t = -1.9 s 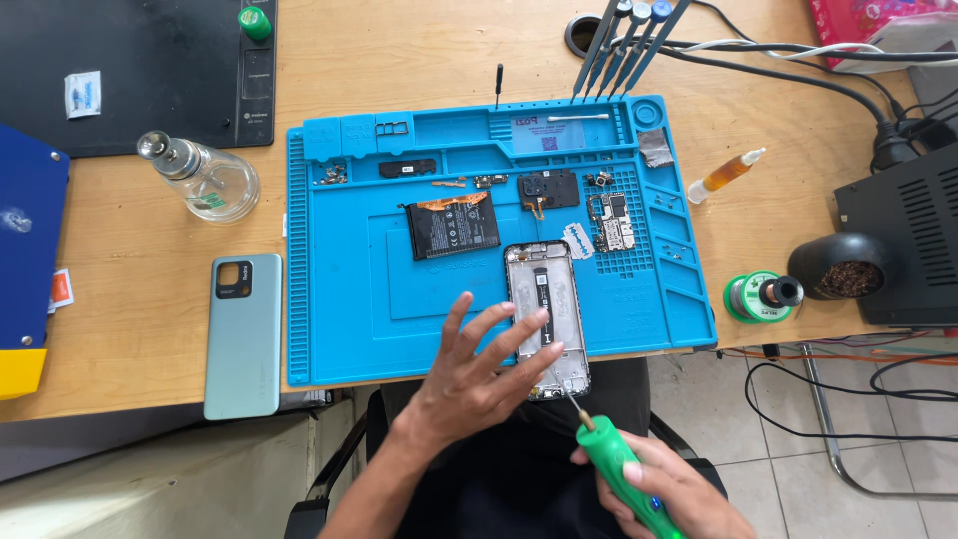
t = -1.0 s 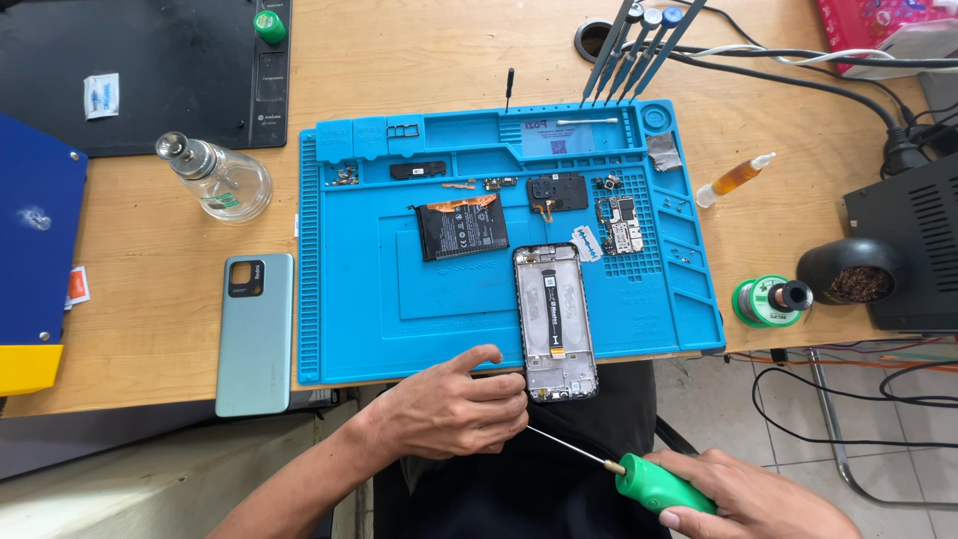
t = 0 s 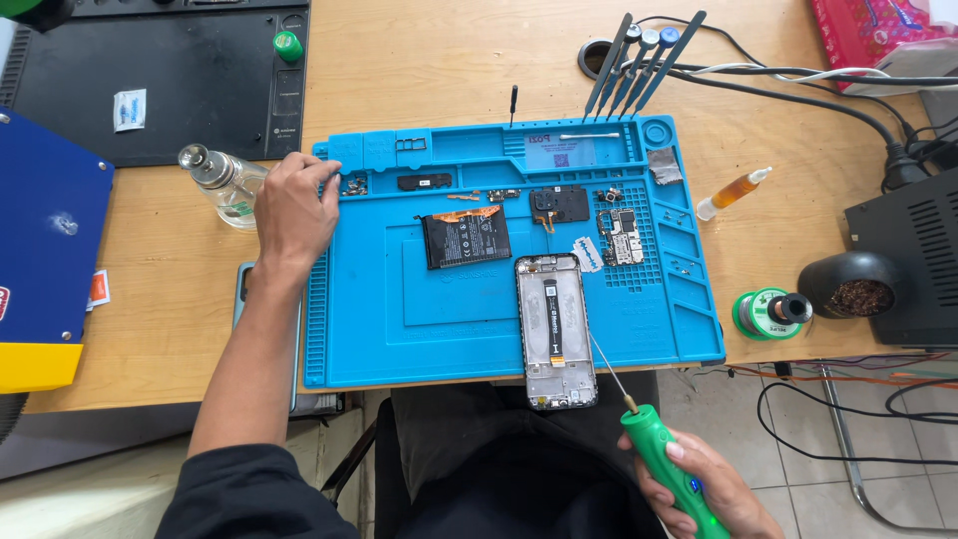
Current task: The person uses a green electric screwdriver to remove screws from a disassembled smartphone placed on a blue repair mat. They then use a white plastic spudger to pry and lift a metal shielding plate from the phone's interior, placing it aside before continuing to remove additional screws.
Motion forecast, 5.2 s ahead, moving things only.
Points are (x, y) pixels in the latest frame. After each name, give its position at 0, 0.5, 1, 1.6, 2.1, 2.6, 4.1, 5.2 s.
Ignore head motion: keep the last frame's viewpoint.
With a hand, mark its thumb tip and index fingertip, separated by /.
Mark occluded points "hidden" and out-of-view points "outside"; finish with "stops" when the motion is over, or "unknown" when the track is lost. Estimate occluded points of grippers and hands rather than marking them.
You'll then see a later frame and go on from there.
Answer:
green electric rotary tool: (671, 470) (658, 473) (655, 464) (644, 461) (644, 459) (645, 456) (641, 452) (638, 468)
left hand: (337, 178)/(339, 163) (431, 234)/(424, 202) (602, 417)/(584, 359) (607, 418)/(587, 357) (614, 426)/(587, 355) (614, 427)/(589, 356) (622, 431)/(594, 353) (612, 428)/(583, 357)
right hand: (666, 444)/(620, 450) (646, 440)/(607, 447) (634, 433)/(606, 432) (628, 418)/(609, 435) (627, 418)/(607, 433) (627, 418)/(611, 434) (622, 413)/(611, 435) (628, 425)/(608, 445)

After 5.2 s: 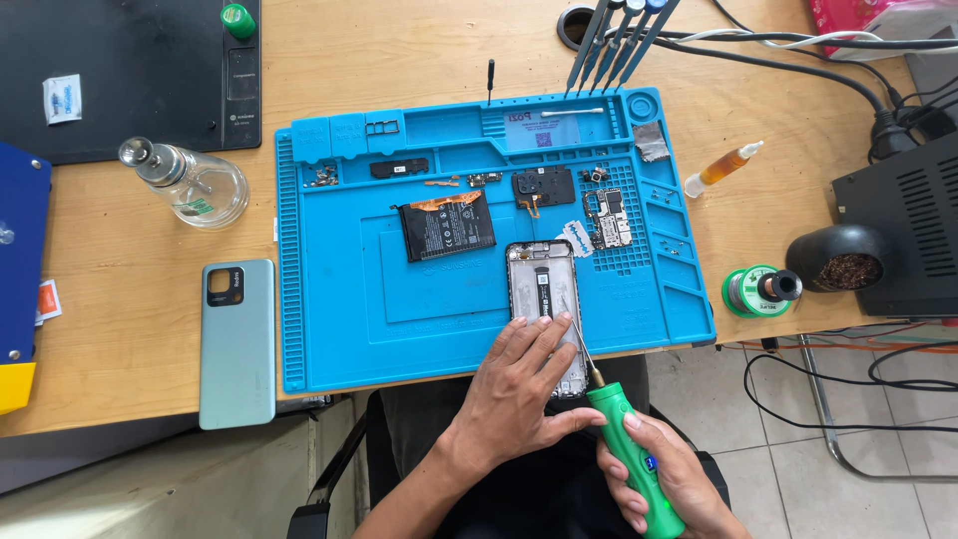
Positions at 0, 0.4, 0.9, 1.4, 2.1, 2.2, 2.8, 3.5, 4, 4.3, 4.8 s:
green electric rotary tool: (633, 457) (633, 456) (631, 449) (661, 439) (620, 476) (618, 473) (611, 465) (615, 464) (616, 464) (616, 462) (774, 406)
left hand: (607, 422)/(574, 349) (608, 422)/(578, 346) (607, 413)/(576, 346) (620, 400)/(558, 330) (509, 383)/(527, 327) (538, 396)/(540, 329) (543, 373)/(546, 326) (544, 374)/(557, 330) (545, 374)/(566, 330) (544, 374)/(572, 336) (509, 371)/(525, 312)
right hand: (621, 414)/(601, 435) (621, 411)/(601, 431) (620, 403)/(596, 424) (659, 401)/(624, 409) (604, 438)/(570, 436) (604, 435)/(569, 430) (599, 425)/(561, 426) (604, 424)/(566, 424) (606, 421)/(569, 419) (609, 420)/(571, 416) (781, 427)/(775, 366)

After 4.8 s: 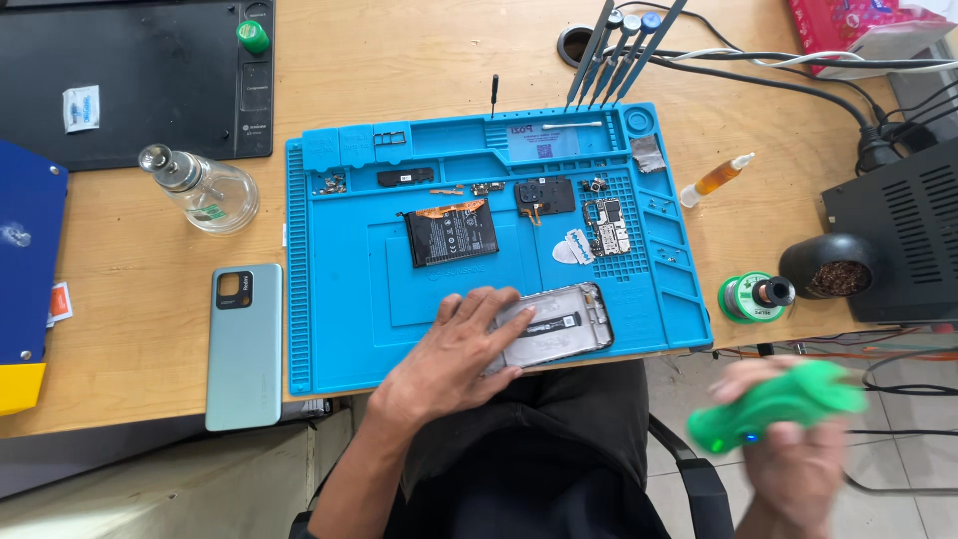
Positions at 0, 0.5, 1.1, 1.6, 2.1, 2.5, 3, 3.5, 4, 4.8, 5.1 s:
green electric rotary tool: (775, 406) (853, 195) (832, 198) (823, 199) stops
disassembled smartphone frame: (539, 328) (502, 318) stops
small gray cleaning cloth: (647, 154) (647, 154) (647, 154) (646, 147) (494, 306) (500, 339) (498, 337) (125, 136) (143, 142) (167, 150) (299, 208)
left hand: (516, 371)/(531, 313) (484, 362)/(478, 284) (486, 361)/(471, 288) (486, 359)/(476, 289) (477, 354)/(447, 288) (499, 369)/(477, 335) (487, 351)/(484, 340) (120, 139)/(116, 135) (174, 173)/(161, 116) (167, 167)/(158, 135) (291, 223)/(293, 205)
right hand: (783, 426)/(776, 367) (858, 185)/(861, 193) (825, 191)/(865, 196) (653, 166)/(662, 150) (525, 315)/(537, 293) (522, 351)/(532, 332) (515, 362)/(524, 331) (602, 301)/(612, 291) (596, 302)/(607, 289) (600, 301)/(608, 289) (575, 316)/(583, 297)

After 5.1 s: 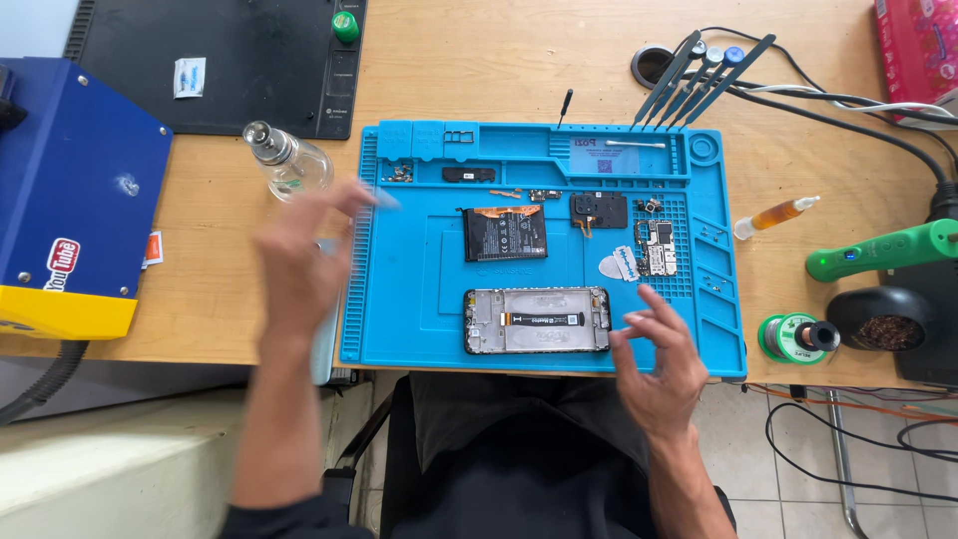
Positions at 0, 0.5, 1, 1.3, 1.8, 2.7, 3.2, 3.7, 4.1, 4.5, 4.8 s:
small gray cleaning cloth: (382, 199) (582, 305) (571, 299) (568, 298) (597, 307) (586, 302) (586, 302) (588, 293) (585, 301) (590, 302) (544, 298)
left hand: (372, 212)/(378, 197) (536, 353)/(520, 291) (521, 353)/(504, 295) (519, 353)/(505, 296) (519, 353)/(504, 293) stops
right hand: (617, 331)/(628, 314) (582, 317)/(574, 309) (574, 304)/(569, 304) (568, 310)/(565, 308) (577, 303)/(573, 275) (570, 301)/(563, 278) (567, 299)/(562, 280) (579, 300)/(572, 281) (576, 307)/(571, 293) (573, 302)/(570, 289) (539, 303)/(536, 294)

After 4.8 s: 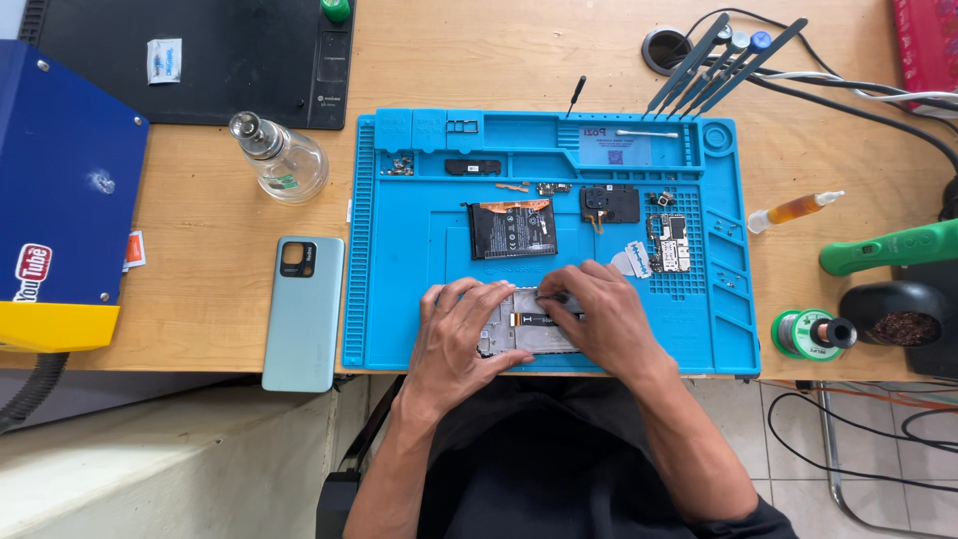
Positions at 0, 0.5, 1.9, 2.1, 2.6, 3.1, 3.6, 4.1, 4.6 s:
right hand: (549, 302)/(547, 293) (561, 303)/(558, 294) (546, 296)/(547, 295) (579, 298)/(580, 298) (585, 298)/(586, 298) (566, 297)/(567, 299) (549, 300)/(552, 300) (550, 301)/(553, 301) (569, 301)/(571, 302)

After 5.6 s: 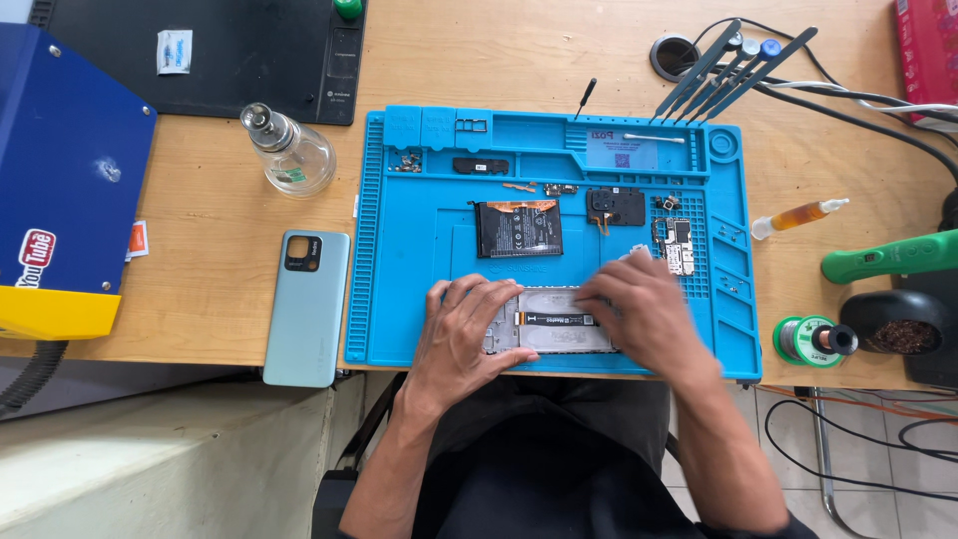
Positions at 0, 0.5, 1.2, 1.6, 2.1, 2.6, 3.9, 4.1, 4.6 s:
right hand: (576, 297)/(577, 301) (552, 299)/(556, 301) (574, 297)/(577, 300) (562, 300)/(567, 301) (562, 297)/(567, 301) (562, 297)/(566, 302) (566, 299)/(570, 302) (564, 300)/(569, 303) (558, 294)/(560, 296)

